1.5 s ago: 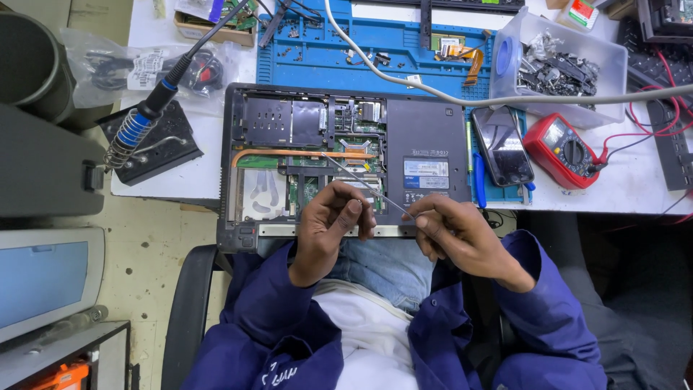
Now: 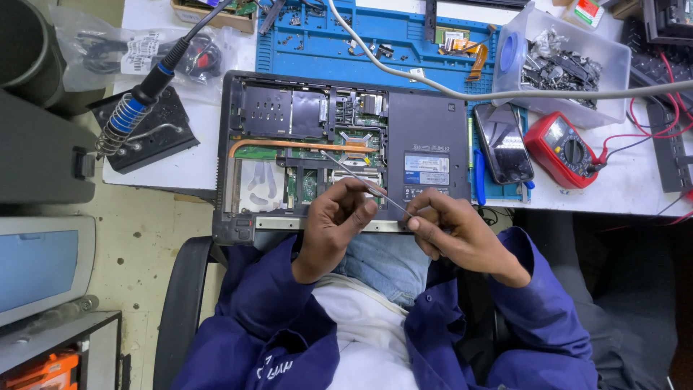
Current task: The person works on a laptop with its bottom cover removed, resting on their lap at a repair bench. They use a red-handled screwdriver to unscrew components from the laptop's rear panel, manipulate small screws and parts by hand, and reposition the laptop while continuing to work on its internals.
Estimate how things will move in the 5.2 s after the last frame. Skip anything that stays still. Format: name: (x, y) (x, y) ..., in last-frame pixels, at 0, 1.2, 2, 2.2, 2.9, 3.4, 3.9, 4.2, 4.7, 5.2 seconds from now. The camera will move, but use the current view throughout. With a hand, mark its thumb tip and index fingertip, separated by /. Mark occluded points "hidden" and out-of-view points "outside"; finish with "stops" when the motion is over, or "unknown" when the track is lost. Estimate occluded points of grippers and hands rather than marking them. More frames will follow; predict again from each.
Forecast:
red-handled screwdriver: (394, 204) (391, 212) (390, 214) (392, 210) (393, 208) (395, 209) (418, 157) (412, 157) hidden hidden
left hand: (372, 202)/(379, 194) (375, 206)/(362, 199) (357, 204)/(358, 200) (325, 193)/(335, 199) (357, 199)/(367, 195) (363, 205)/(371, 204) (358, 217)/(366, 214) (456, 331)/(468, 357) (682, 90)/(675, 96) (544, 143)/(548, 144)
right hand: (413, 222)/(403, 221) (413, 224)/(397, 227) (408, 227)/(397, 228) (410, 225)/(397, 224) (413, 221)/(402, 216) (416, 212)/(409, 209) (434, 177)/(432, 168) (426, 175)/(428, 171) (428, 182)/(435, 187) (469, 186)/(463, 162)

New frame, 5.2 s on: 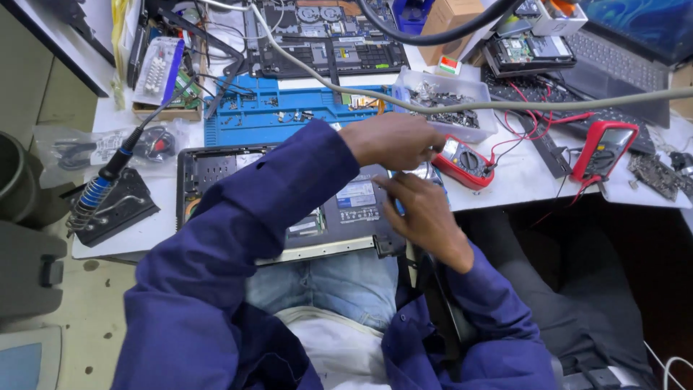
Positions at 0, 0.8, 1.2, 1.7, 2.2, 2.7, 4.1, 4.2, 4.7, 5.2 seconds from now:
red-handled screwdriver: hidden (439, 243) (423, 241) (462, 248) (518, 244) (514, 255) (430, 216) (441, 215) (446, 213) (436, 208)
left hand: (431, 155)/(438, 157) (373, 247)/(379, 237) (363, 247)/(366, 245) (378, 252)/(384, 243) (390, 223)/(398, 219) (382, 221)/(386, 220) (374, 225)/(377, 232) (375, 225)/(377, 232) (372, 213)/(375, 225) (374, 223)/(377, 230)
right hand: (386, 197)/(376, 180) (442, 243)/(450, 240) (427, 239)/(433, 233) (503, 269)/(520, 223) (549, 253)/(550, 218) (542, 258)/(509, 250) (412, 231)/(421, 194) (415, 227)/(422, 215) (426, 217)/(419, 218) (421, 220)/(418, 201)

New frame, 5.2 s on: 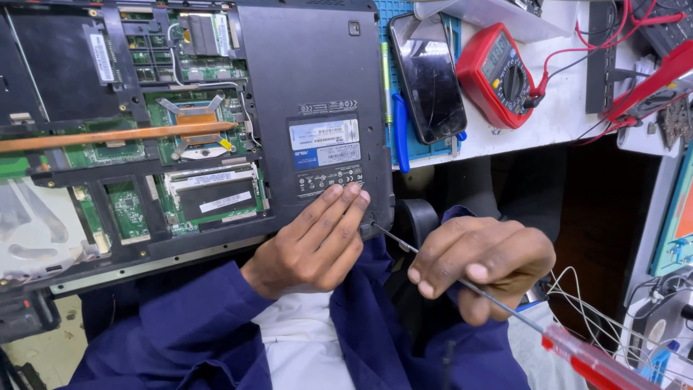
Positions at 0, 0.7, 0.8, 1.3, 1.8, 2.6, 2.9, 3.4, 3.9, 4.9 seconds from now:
red-handled screwdriver: (520, 316) (530, 318) (532, 312) (533, 315) (540, 318) (547, 315) (541, 326) (551, 314) (524, 318) (501, 318)
left hand: (358, 230)/(356, 224) (359, 230)/(356, 225) (363, 230)/(352, 241) (417, 252)/(410, 250) (386, 247)/(381, 217) (388, 249)/(381, 214) (387, 249)/(380, 214) (389, 248)/(380, 215) (424, 272)/(440, 255) (443, 274)/(423, 262)
right hand: (475, 316)/(476, 273) (452, 289)/(471, 279) (462, 272)/(469, 275) (468, 290)/(467, 282) (472, 289)/(481, 280) (482, 287)/(497, 277) (467, 290)/(492, 286) (466, 282)/(504, 278) (470, 300)/(445, 283) (447, 338)/(462, 280)

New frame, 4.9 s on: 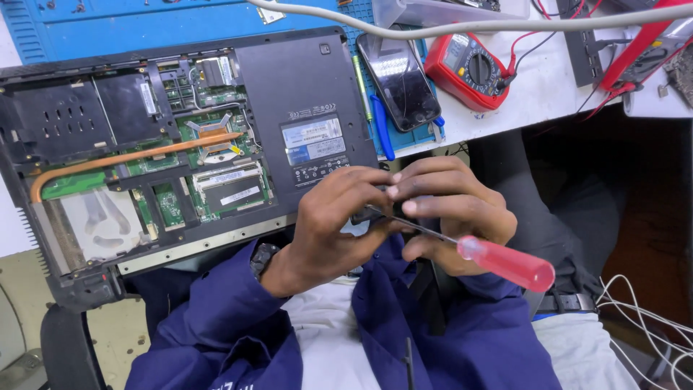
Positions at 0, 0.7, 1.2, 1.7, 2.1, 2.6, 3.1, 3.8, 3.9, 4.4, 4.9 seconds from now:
red-handled screwdriver: (455, 242) (424, 255) (457, 239) (467, 243) (471, 242) (499, 229) (488, 234) (546, 223) (534, 219) (537, 224) (527, 218)
small metal screw: hidden hidden (354, 207) (350, 205) (358, 197) (367, 187) (368, 186) (392, 186) stops
left hand: (411, 219)/(390, 209) (389, 227)/(397, 216) outside outside (302, 228)/(325, 205) (366, 210)/(358, 180) (369, 208)/(360, 180) (356, 178)/(364, 179) stops
right hand: (403, 257)/(409, 208) (400, 262)/(401, 221) (405, 225)/(394, 214) (407, 225)/(407, 218) (405, 224)/(413, 218) (432, 209)/(430, 207) (425, 210)/(424, 205) (470, 210)/(478, 201) (463, 206)/(473, 198) (465, 210)/(471, 198) (444, 207)/(464, 200)

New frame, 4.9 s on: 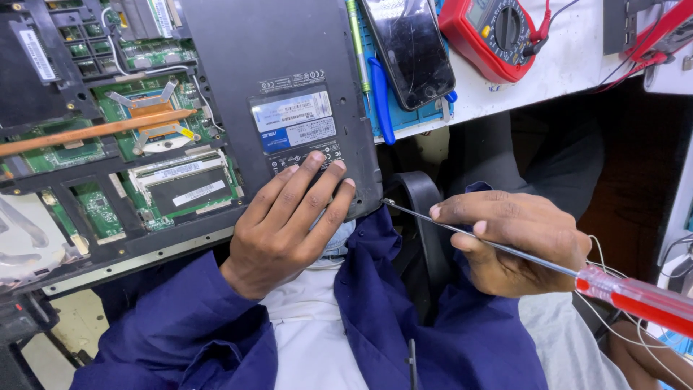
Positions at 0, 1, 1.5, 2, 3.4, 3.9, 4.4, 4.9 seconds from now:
red-handled screwdriver: (563, 270) (533, 299) (516, 281) (511, 285) (523, 312) (568, 315) (541, 266) (565, 292)
small metal screw: (388, 202) (384, 215) hidden hidden hidden (415, 249) (387, 208) (395, 231)
left hand: (342, 184)/(351, 185) (359, 229)/(352, 187) (441, 236)/(439, 240) (426, 232)/(439, 241) (445, 250)/(427, 242) (366, 221)/(394, 175) (356, 200)/(389, 177) (375, 215)/(387, 182)
right hand: (454, 239)/(479, 230) (475, 255)/(434, 254) (455, 281)/(466, 247) (469, 282)/(476, 255) outside (542, 333)/outside (540, 255)/(497, 249) outside/(543, 261)

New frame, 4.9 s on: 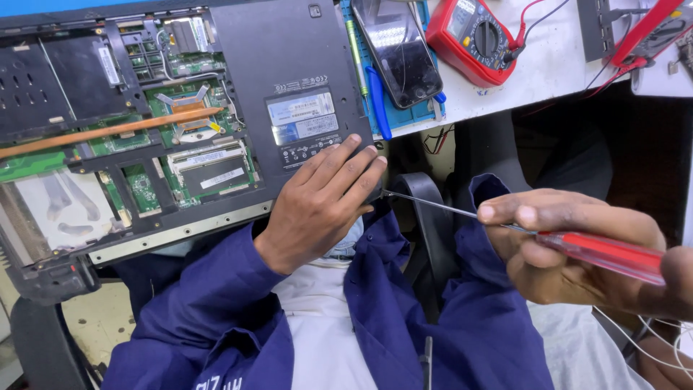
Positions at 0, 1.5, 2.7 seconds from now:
red-handled screwdriver: (535, 234) (533, 331) (419, 82)
left hand: (374, 197)/(382, 162) outside (277, 353)/(299, 314)
right hand: (675, 239)/(520, 217) (527, 333)/(595, 322) (438, 110)/(409, 102)

